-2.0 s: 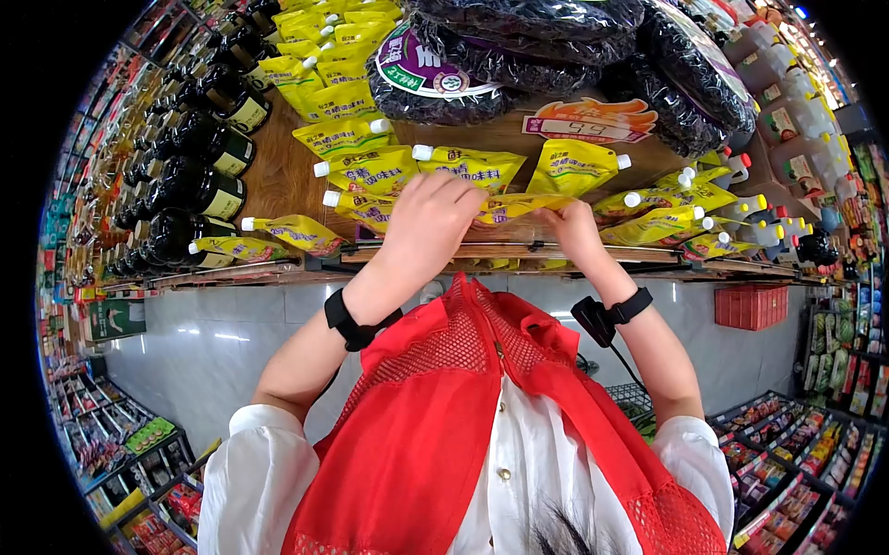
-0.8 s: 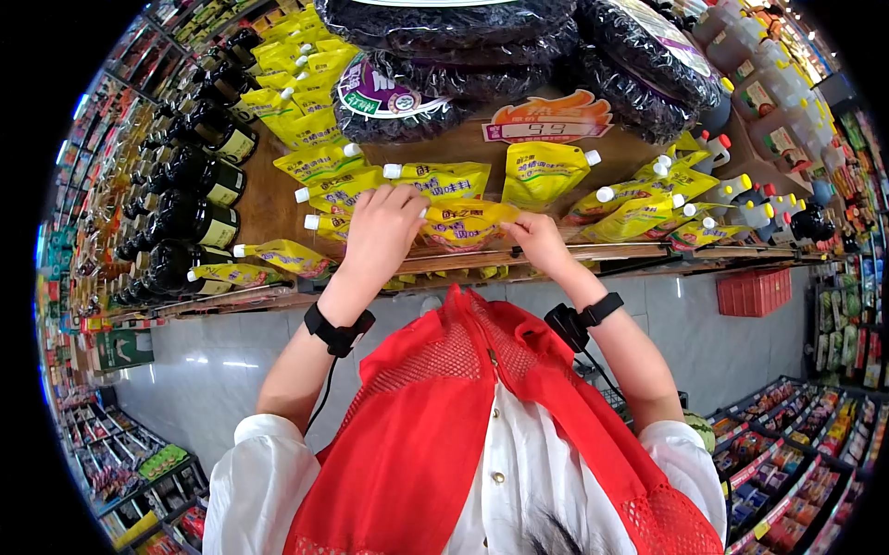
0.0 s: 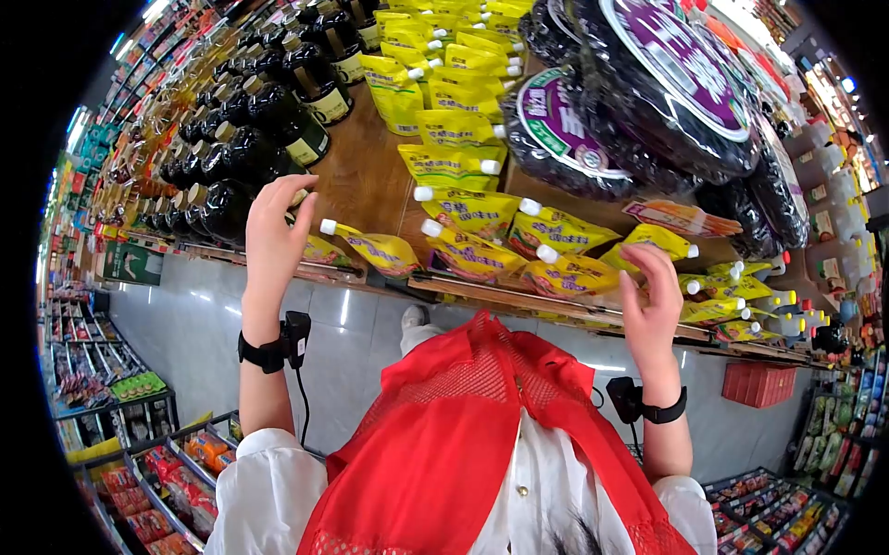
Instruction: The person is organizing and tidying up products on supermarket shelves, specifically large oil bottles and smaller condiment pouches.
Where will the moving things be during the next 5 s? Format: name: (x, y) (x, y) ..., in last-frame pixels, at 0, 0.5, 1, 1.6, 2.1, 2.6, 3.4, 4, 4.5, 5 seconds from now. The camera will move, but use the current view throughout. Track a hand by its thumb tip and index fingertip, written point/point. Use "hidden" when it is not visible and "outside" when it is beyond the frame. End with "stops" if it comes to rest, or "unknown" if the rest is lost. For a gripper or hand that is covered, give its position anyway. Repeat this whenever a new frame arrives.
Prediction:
yellow spouted seasoning pouch: (450, 166) (424, 172) (381, 164) (289, 142) (308, 194) (298, 188) (302, 207) stops
yellow spouted seasoning pouch: (472, 211) (472, 211) (472, 211) (472, 211) (472, 211) (472, 211) (472, 211) (394, 191) (382, 212) (382, 212)
yellow spouted seasoning pouch: (456, 132) (456, 132) (456, 132) (456, 132) (456, 132) (456, 132) (456, 132) (456, 132) (441, 152) (417, 149)
left hand: (310, 193)/(310, 176) (244, 196)/(249, 183) (231, 211)/(236, 197) (264, 137)/(270, 121) (238, 168)/(241, 147) (199, 246)/(205, 231) (198, 251)/(203, 237) (207, 242)/(213, 228) (204, 246)/(209, 231) (179, 194)/(184, 166)
right hand: (627, 270)/(635, 244) (446, 160)/(439, 150) (393, 134)/(399, 132) (290, 113)/(292, 116) (312, 160)/(318, 155) (290, 169)/(300, 165) (435, 179)/(443, 166) (398, 156)/(403, 159) (409, 117)/(423, 103) (408, 92)/(411, 102)

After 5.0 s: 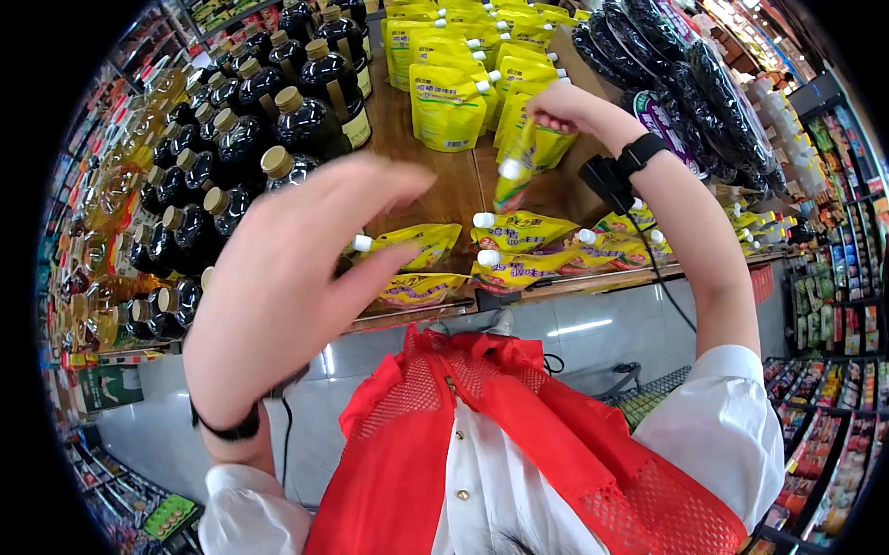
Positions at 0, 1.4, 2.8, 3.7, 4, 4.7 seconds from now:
yellow spouted seasoning pouch: (517, 164) (418, 192) (407, 197) stops
yellow spouted seasoning pouch: (532, 132) (532, 132) (504, 165) (508, 189) (513, 190) (516, 180)
left hand: (377, 242)/(413, 183) (428, 168)/(414, 157) (519, 141)/(513, 134) (506, 174)/(495, 163) (507, 177)/(497, 166) (540, 93)/(548, 86)
right hand: (525, 109)/(538, 119) (657, 269)/(631, 259) (654, 288)/(636, 279) unknown

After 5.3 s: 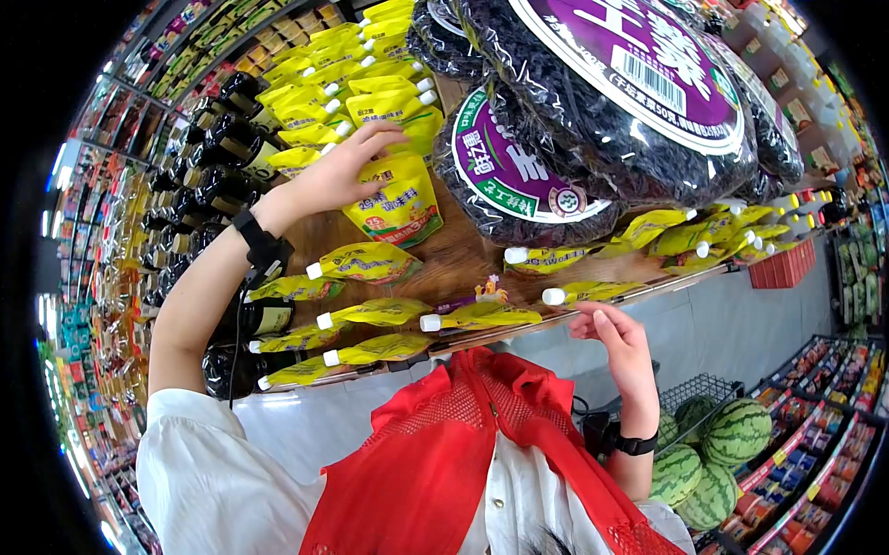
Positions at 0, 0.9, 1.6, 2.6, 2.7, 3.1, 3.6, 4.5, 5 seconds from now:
yellow spouted seasoning pouch: (378, 312) (378, 312) (378, 312) (378, 312) (378, 312) (378, 312) (378, 312) (348, 330) (353, 324)
yellow spouted seasoning pouch: (294, 289) (294, 289) (294, 289) (270, 307) (271, 301) (282, 303) stops
yellow spouted seasoning pouch: (394, 201) (414, 210) stops
yellow spouted seasoning pouch: (382, 350) (382, 350) (382, 350) (382, 350) (382, 350) (382, 350) (376, 354) (357, 357) (357, 357)
left hand: (386, 174)/(407, 137) (321, 223)/(323, 208) (284, 396)/(281, 380) (274, 394)/(274, 382) (277, 396)/(279, 383) (271, 389)/(269, 377) (275, 393)/(269, 377) (269, 388)/(271, 382) (269, 388)/(274, 380)
right hand: (596, 310)/(577, 302) (568, 316)/(548, 306) (265, 357)/(261, 342) (244, 327)/(249, 308) (243, 296)/(246, 288) (265, 290)/(268, 286) (368, 369)/(369, 359) (309, 339)/(323, 327) (343, 317)/(350, 314)

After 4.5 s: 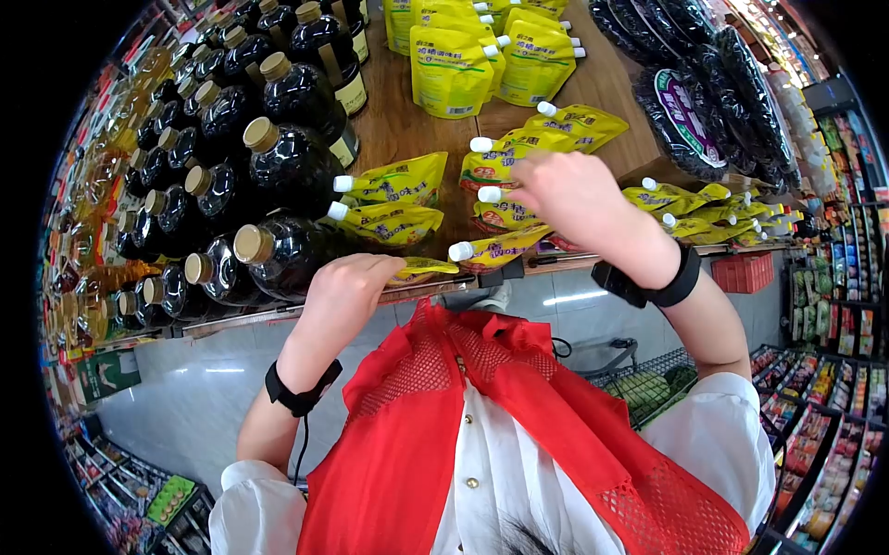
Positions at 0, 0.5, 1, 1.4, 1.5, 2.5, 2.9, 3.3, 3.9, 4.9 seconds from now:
yellow spouted seasoning pouch: hidden hidden hidden hidden hidden (657, 235) (718, 236) (702, 171) (590, 188) (585, 192)
yellow spouted seasoning pouch: (581, 126) (581, 126) (581, 126) (558, 135) (573, 133) (573, 133) (573, 133) (573, 133) (573, 133) (575, 146)
left hand: (383, 272)/(396, 260) (384, 272)/(398, 259) (381, 275)/(395, 262) (380, 277)/(393, 264) (381, 275)/(394, 263) (385, 271)/(399, 255) (389, 271)/(398, 241) (403, 284)/(413, 258) (348, 324)/(352, 300) (286, 337)/(288, 321)
right hand: (513, 196)/(533, 187) (519, 193)/(524, 193) (528, 127)/(530, 127) (576, 132)/(580, 126) (606, 165)/(609, 152) (688, 222)/(688, 220) (770, 229)/(770, 226) (767, 159)/(768, 155) (626, 160)/(627, 159) (594, 113)/(594, 115)

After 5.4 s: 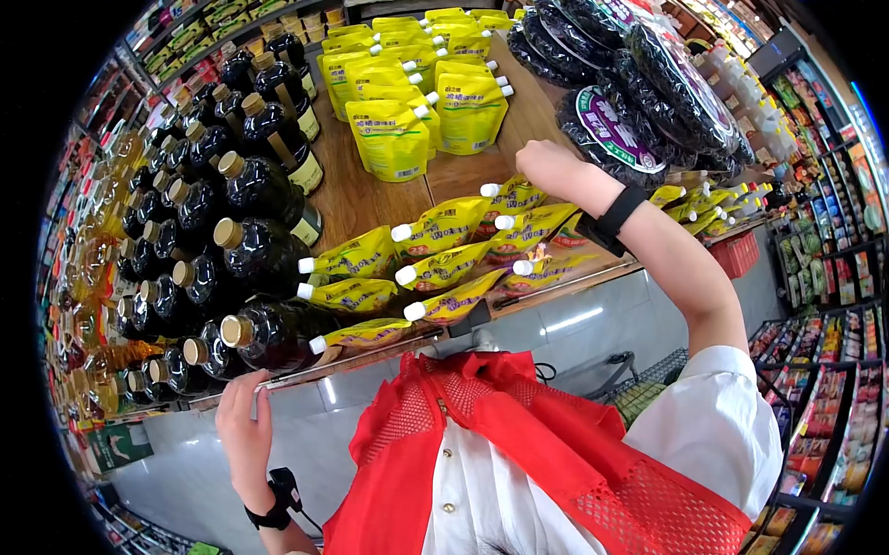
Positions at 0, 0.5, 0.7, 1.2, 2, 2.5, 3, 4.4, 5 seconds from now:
yellow spouted seasoning pouch: (390, 142) (390, 142) (390, 142) (401, 139) (399, 164) (487, 139) (500, 144) (522, 152) (522, 152)
yellow spouted seasoning pouch: hidden hidden hidden (447, 111) (447, 111) (447, 111) (447, 111) (428, 119) (396, 140)
left hand: (260, 388)/(260, 373) (205, 429)/(202, 396) (256, 242)/(291, 198) (390, 109)/(383, 102) (384, 134)/(370, 146) (468, 113)/(456, 111) (488, 128)/(481, 125) (423, 86)/(414, 83) (363, 110)/(369, 74)
right hand: (530, 164)/(532, 167) (540, 171)/(547, 152) (581, 205)/(587, 179) (668, 295)/(669, 282) (662, 269)/(659, 259) (657, 268)/(654, 260) (661, 281)/(658, 274) (645, 284)/(643, 277) (636, 280)/(634, 273)

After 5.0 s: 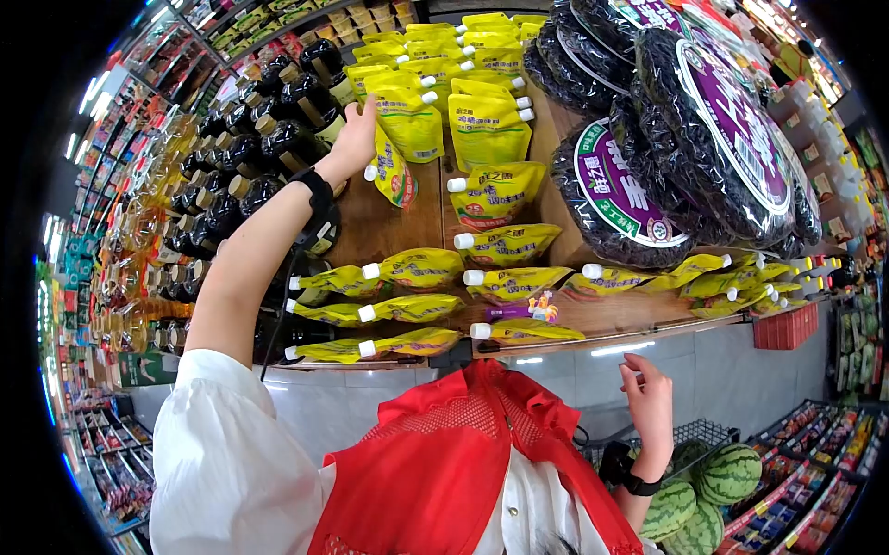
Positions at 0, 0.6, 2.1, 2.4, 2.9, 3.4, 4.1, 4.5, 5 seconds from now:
yellow spouted seasoning pouch: (390, 169) (414, 199) (416, 203) (415, 204) stops
yellow spouted seasoning pouch: (490, 133) (490, 133) (490, 133) (490, 133) (490, 133) (490, 133) (418, 141) (326, 163) (318, 235)
left hand: (365, 134)/(371, 97) (390, 169)/(400, 164) (465, 170)/(466, 152) (403, 190)/(403, 182) (407, 194)/(406, 189) (479, 117)/(484, 88) (397, 101)/(393, 101) (317, 128)/(316, 124) (305, 209)/(308, 202)
right hand: (626, 365)/(628, 355) (619, 363)/(623, 352) (619, 367)/(623, 356) (619, 365)/(621, 353) (612, 360)/(614, 348) (622, 370)/(626, 359) (614, 349)/(617, 328) (388, 243)/(390, 213) (336, 199)/(347, 182)

